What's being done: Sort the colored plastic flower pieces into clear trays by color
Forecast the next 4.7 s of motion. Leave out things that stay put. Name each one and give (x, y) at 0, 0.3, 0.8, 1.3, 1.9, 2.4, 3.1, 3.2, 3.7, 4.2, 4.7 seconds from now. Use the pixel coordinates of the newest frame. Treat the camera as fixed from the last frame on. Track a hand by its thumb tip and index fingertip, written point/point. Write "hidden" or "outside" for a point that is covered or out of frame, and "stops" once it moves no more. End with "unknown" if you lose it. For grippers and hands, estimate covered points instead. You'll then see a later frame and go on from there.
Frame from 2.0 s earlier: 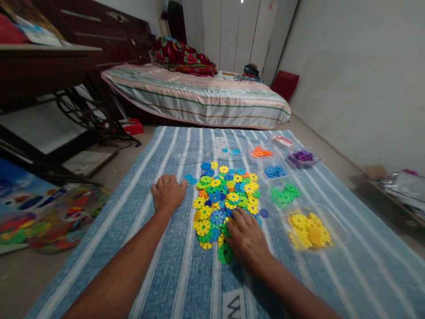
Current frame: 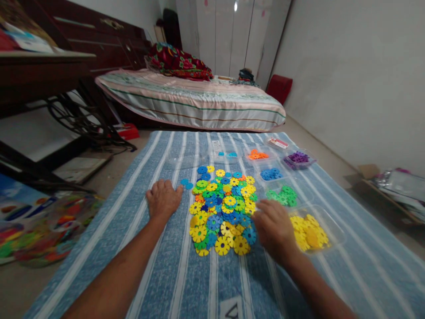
yellow flower piece: (242, 245) (242, 245) (241, 245) (299, 228) hidden hidden hidden hidden hidden hidden hidden
yellow flower piece: hidden hidden hidden hidden hidden (239, 233) (239, 233) (238, 233) (237, 235) (244, 234) (297, 241)
right hand: (258, 216)/(254, 219) (266, 210)/(262, 209) (239, 247)/(239, 240) (288, 219)/(289, 220) (231, 230)/(231, 232) (248, 225)/(246, 229) (243, 240)/(239, 230) (240, 238)/(238, 229) (244, 233)/(237, 232) (256, 235)/(248, 234) (287, 231)/(285, 228)

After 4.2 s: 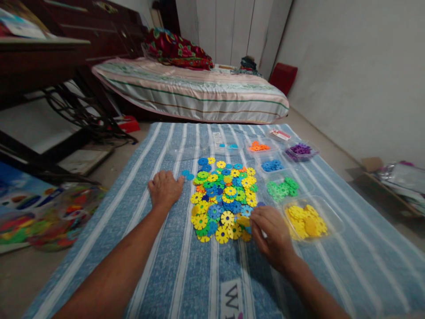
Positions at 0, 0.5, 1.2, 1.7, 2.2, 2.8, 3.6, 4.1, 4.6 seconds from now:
yellow flower piece: (243, 222) (295, 228) hidden hidden hidden hidden hidden hidden hidden
yellow flower piece: hidden (245, 217) (244, 224) (318, 217) hidden hidden hidden hidden hidden
left hand: (181, 178)/(172, 177) (181, 178)/(173, 177) (181, 178)/(172, 177) (182, 178)/(172, 177) (180, 177)/(171, 177) (180, 177)/(171, 177) (180, 194)/(176, 187) (190, 197)/(190, 193) (190, 199)/(191, 196)
right hand: (255, 223)/(247, 222) (285, 219)/(283, 217) (247, 223)/(245, 222) (305, 211)/(307, 210) (246, 237)/(244, 237) (265, 227)/(257, 228) (236, 245)/(230, 244) (222, 239)/(216, 236) (242, 190)/(239, 198)

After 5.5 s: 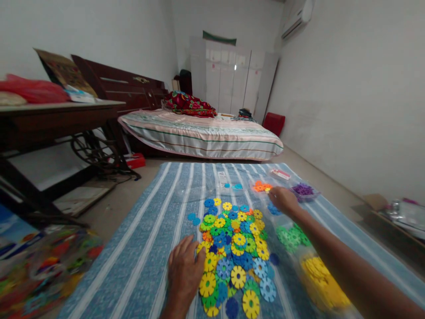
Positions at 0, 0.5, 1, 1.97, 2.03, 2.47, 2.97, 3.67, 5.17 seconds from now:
yellow flower piece: (251, 303) (251, 303) (251, 303) (255, 302) (255, 302) (253, 303) (255, 307) outside hidden
left hand: (199, 248)/(198, 244) (200, 251)/(198, 245) (201, 249)/(200, 245) (204, 247)/(205, 246) (205, 247)/(205, 246) (204, 249)/(204, 255) (211, 250)/(207, 253) (211, 252)/(204, 259) (211, 251)/(207, 263)

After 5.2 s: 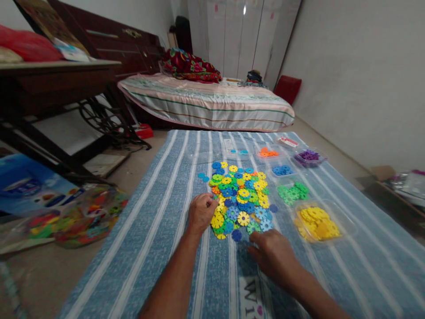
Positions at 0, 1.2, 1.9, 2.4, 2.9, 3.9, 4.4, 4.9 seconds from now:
green flower piece: (253, 228) (288, 201) hidden hidden hidden hidden hidden hidden
right hand: (253, 248)/(253, 248) (283, 200)/(285, 201) (226, 235)/(226, 237) (223, 228)/(225, 232) (227, 225)/(229, 227) (221, 225)/(221, 228) (271, 212)/(272, 222) (268, 222)/(270, 231)

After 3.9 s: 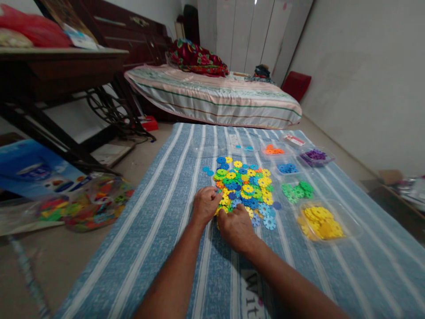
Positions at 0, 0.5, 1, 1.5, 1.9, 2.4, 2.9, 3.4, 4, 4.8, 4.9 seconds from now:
yellow flower piece: (249, 212) (249, 212) (249, 212) (249, 212) (249, 212) (249, 212) (247, 212) (255, 213) (328, 211) hidden hidden
yellow flower piece: hidden hidden (224, 202) (227, 203) (256, 209) (304, 218) hidden hidden hidden hidden hidden
left hand: (220, 193)/(216, 203) (220, 194)/(216, 204) (220, 193)/(217, 204) (225, 192)/(226, 200) (226, 193)/(225, 201) (222, 189)/(223, 190) (224, 186)/(224, 181) (218, 184)/(221, 186) (219, 185)/(222, 188) (222, 185)/(222, 184) (221, 186)/(221, 184)
right hand: (224, 218)/(223, 221) (276, 207)/(275, 217) (272, 217)/(272, 226) (231, 207)/(230, 206) (253, 204)/(252, 214) (302, 219)/(302, 218) (249, 217)/(250, 216) (258, 220)/(256, 229) (322, 212)/(321, 212) (272, 223)/(271, 225) (272, 223)/(271, 225)

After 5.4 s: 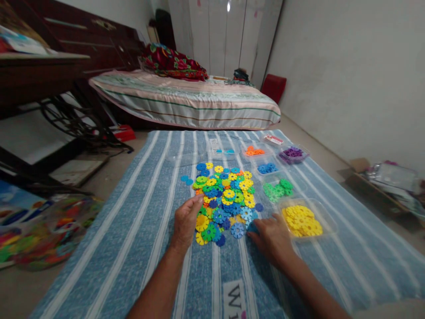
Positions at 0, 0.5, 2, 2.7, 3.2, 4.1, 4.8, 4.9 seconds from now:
light blue flower piece: (246, 213) (246, 213) (246, 213) (234, 171) (226, 145) hidden hidden hidden
left hand: (205, 198)/(205, 195) (206, 200)/(206, 198) (189, 184)/(191, 192) stops
right hand: (252, 231)/(256, 231) (253, 230)/(255, 228) (231, 154)/(234, 159) (249, 220)/(252, 223) (234, 151)/(238, 149) (256, 219)/(258, 224) (235, 151)/(238, 149) (235, 168)/(237, 168)

